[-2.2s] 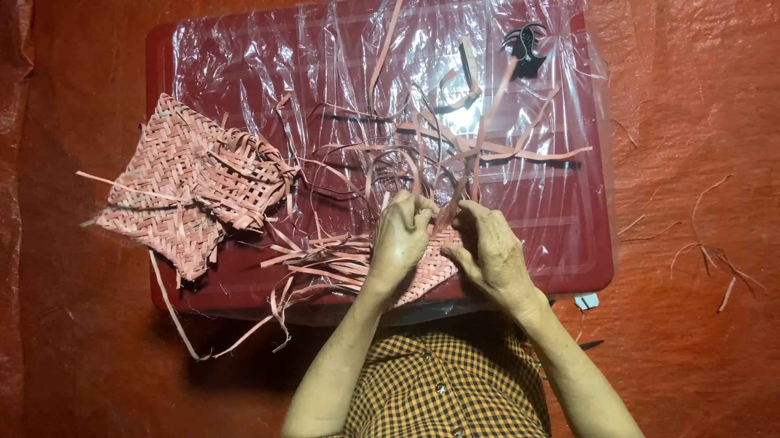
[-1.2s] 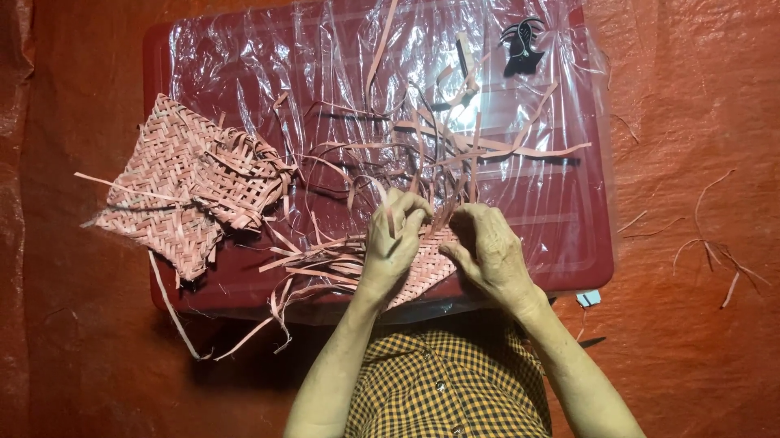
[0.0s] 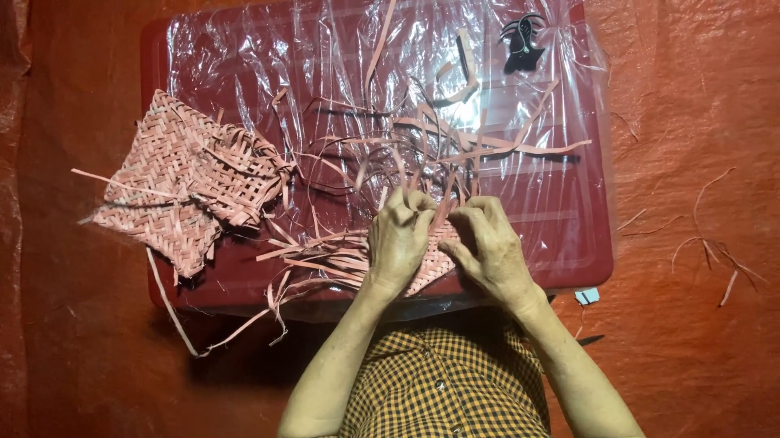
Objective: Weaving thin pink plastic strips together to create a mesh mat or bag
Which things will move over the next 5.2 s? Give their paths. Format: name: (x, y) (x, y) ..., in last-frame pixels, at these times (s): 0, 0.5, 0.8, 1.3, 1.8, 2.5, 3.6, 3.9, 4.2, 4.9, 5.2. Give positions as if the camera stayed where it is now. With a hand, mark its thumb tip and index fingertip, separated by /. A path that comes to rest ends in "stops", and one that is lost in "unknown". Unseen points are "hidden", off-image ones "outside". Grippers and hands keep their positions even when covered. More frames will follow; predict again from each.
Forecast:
partly woven pink mat with loose strip ends: (429, 259) (428, 259) (425, 260) (426, 260) (422, 260) (423, 260) (423, 264) (422, 268) (406, 273) stops
left hand: (433, 216)/(433, 214) (429, 214)/(430, 213) (421, 216)/(427, 212) (416, 229)/(426, 222) (425, 216)/(424, 207) (427, 222)/(428, 208) (411, 233)/(417, 234) (411, 234)/(417, 233) (384, 242)/(406, 218) (400, 210)/(395, 172) (429, 216)/(426, 203)
right hand: (439, 239)/(450, 214) (440, 239)/(450, 220) (438, 238)/(448, 217) (435, 239)/(448, 221) (448, 225)/(449, 221) (445, 228)/(452, 224) (444, 230)/(448, 227) (442, 237)/(437, 225) (419, 248)/(415, 224) (422, 228)/(422, 230) (427, 226)/(429, 227)

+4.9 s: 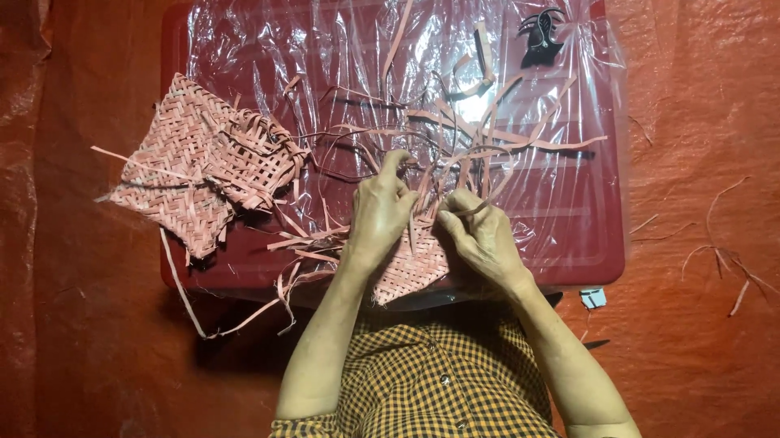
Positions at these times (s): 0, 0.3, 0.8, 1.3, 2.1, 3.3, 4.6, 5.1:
partly woven pink mat with loose strip ends: (412, 258) (414, 259) (414, 265) (420, 272) (425, 256) (419, 261) (424, 256) (428, 258)
left hand: (413, 197)/(410, 159) (444, 203)/(441, 190) (519, 54)/(563, 3) (453, 94)/(444, 15) (423, 194)/(423, 196) (395, 237)/(429, 236) (427, 210)/(419, 221) (424, 227)/(424, 227)
right hand: (435, 215)/(435, 218) (441, 214)/(442, 215) (447, 213)/(458, 231) (464, 221)/(460, 226) (445, 209)/(435, 212) (436, 227)/(431, 224) (472, 193)/(469, 220) (466, 180)/(451, 202)

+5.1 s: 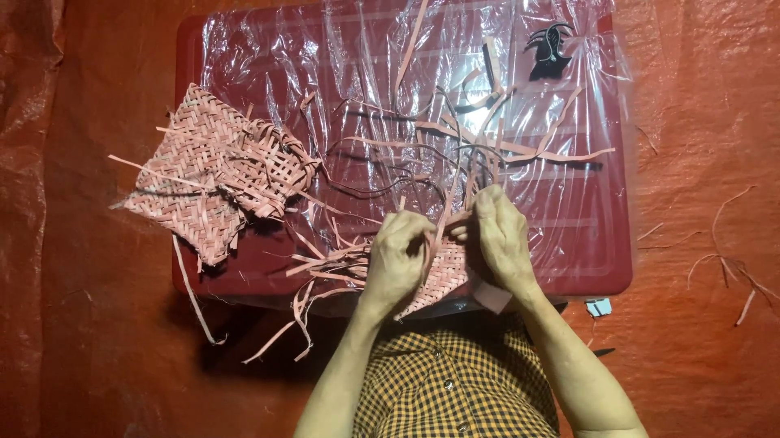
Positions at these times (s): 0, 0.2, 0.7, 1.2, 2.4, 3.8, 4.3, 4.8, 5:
partly woven pink mat with loose strip ends: (439, 268) (436, 270) (420, 270) (415, 269) (429, 267) (417, 272) stops
left hand: (435, 237)/(435, 237) (427, 247)/(442, 239) (409, 215)/(408, 196) (351, 195)/(363, 177) (423, 247)/(416, 227) (391, 283)/(395, 252) (396, 280)/(394, 248) (409, 279)/(397, 236) (406, 269)/(403, 224)
right hand: (477, 191)/(462, 212) (460, 210)/(459, 226) (449, 236)/(455, 234) (446, 238)/(453, 238) (444, 245)/(445, 220) (433, 237)/(456, 232) stops

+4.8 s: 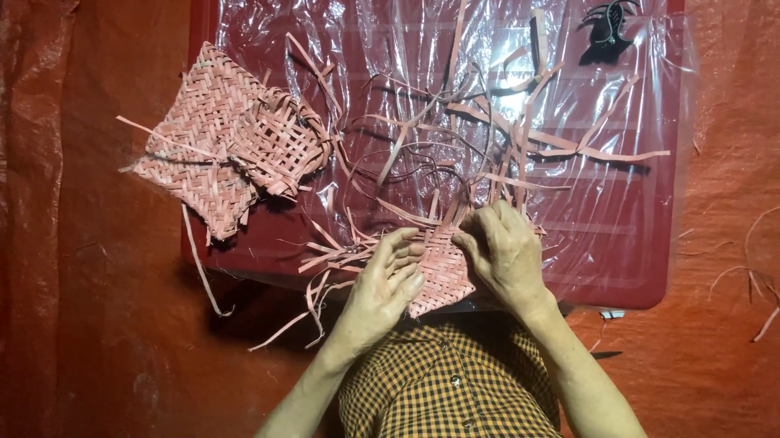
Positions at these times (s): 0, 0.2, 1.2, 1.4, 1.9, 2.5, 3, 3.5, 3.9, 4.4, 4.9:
partly woven pink mat with loose strip ends: (438, 268) (437, 267) (445, 238) (445, 236) (448, 231) (449, 231) (446, 230) (449, 230) stops
long loose pink strip: (580, 150) (580, 150) (580, 150) (580, 150) (580, 150) (580, 150) (580, 150) (580, 150) (580, 150) (581, 128) (580, 127)
left hand: (424, 279)/(415, 230) (420, 265)/(421, 217) (451, 208)/(469, 175) (446, 207)/(466, 174) (473, 212)/(491, 206) (490, 219)/(489, 207) (478, 212)/(489, 200) (488, 195)/(484, 192) (490, 192)/(485, 179) (486, 201)/(491, 200) (499, 202)/(491, 205)
right hand: (455, 235)/(471, 227) (453, 235)/(471, 230) (463, 219)/(475, 201) (461, 218)/(471, 201) (514, 226)/(523, 206) (519, 189)/(532, 170) (510, 186)/(529, 192) (510, 188)/(532, 196) (515, 182)/(531, 176) (573, 145)/(570, 131) (550, 201)/(536, 190)

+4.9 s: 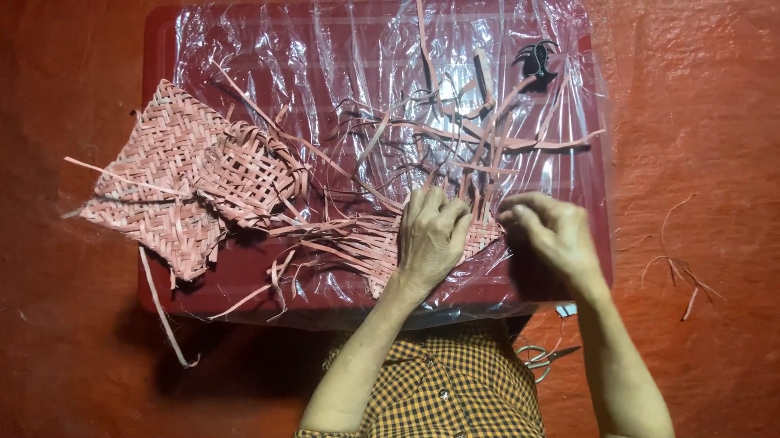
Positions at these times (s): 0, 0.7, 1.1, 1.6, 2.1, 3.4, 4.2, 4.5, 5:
left hand: (468, 215)/(461, 218) (468, 214)/(458, 217) (468, 212)/(458, 218) (470, 214)/(460, 219) (463, 215)/(461, 220) (498, 243)/(474, 227) (475, 223)/(477, 223) (478, 222)/(477, 222) (508, 227)/(480, 223)
right hand: (514, 208)/(500, 200) (501, 208)/(502, 203) (478, 212)/(492, 215) (480, 207)/(491, 213) (480, 204)/(492, 211) (495, 231)/(493, 224) (496, 227)/(496, 214) (494, 214)/(500, 205) (500, 226)/(501, 226)

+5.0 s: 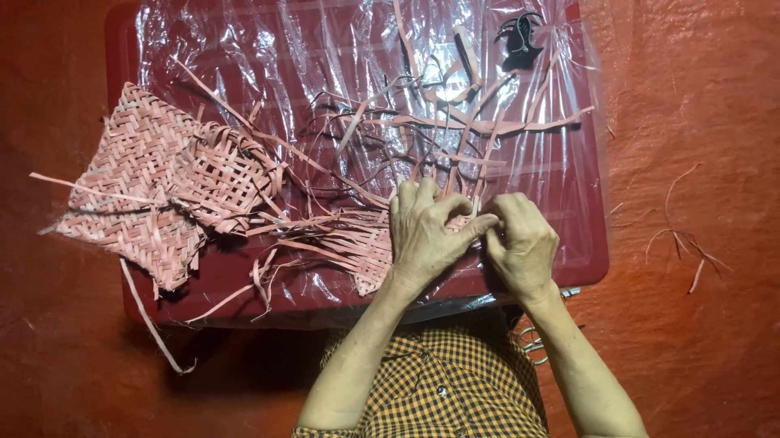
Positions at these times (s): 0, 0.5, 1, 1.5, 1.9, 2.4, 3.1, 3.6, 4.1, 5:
left hand: (493, 218)/(465, 215) (466, 213)/(463, 212) (462, 216)/(466, 208) (441, 220)/(452, 196) (440, 222)/(451, 198) (438, 218)/(459, 193) (452, 215)/(465, 201) (469, 199)/(463, 207) stops
right hand: (488, 216)/(489, 215) (505, 210)/(495, 206) (491, 224)/(478, 221) (466, 211)/(484, 172) (467, 210)/(479, 175) (472, 218)/(482, 185) (502, 206)/(497, 188) (489, 210)/(503, 187) (478, 216)/(496, 190) (504, 206)/(501, 204)

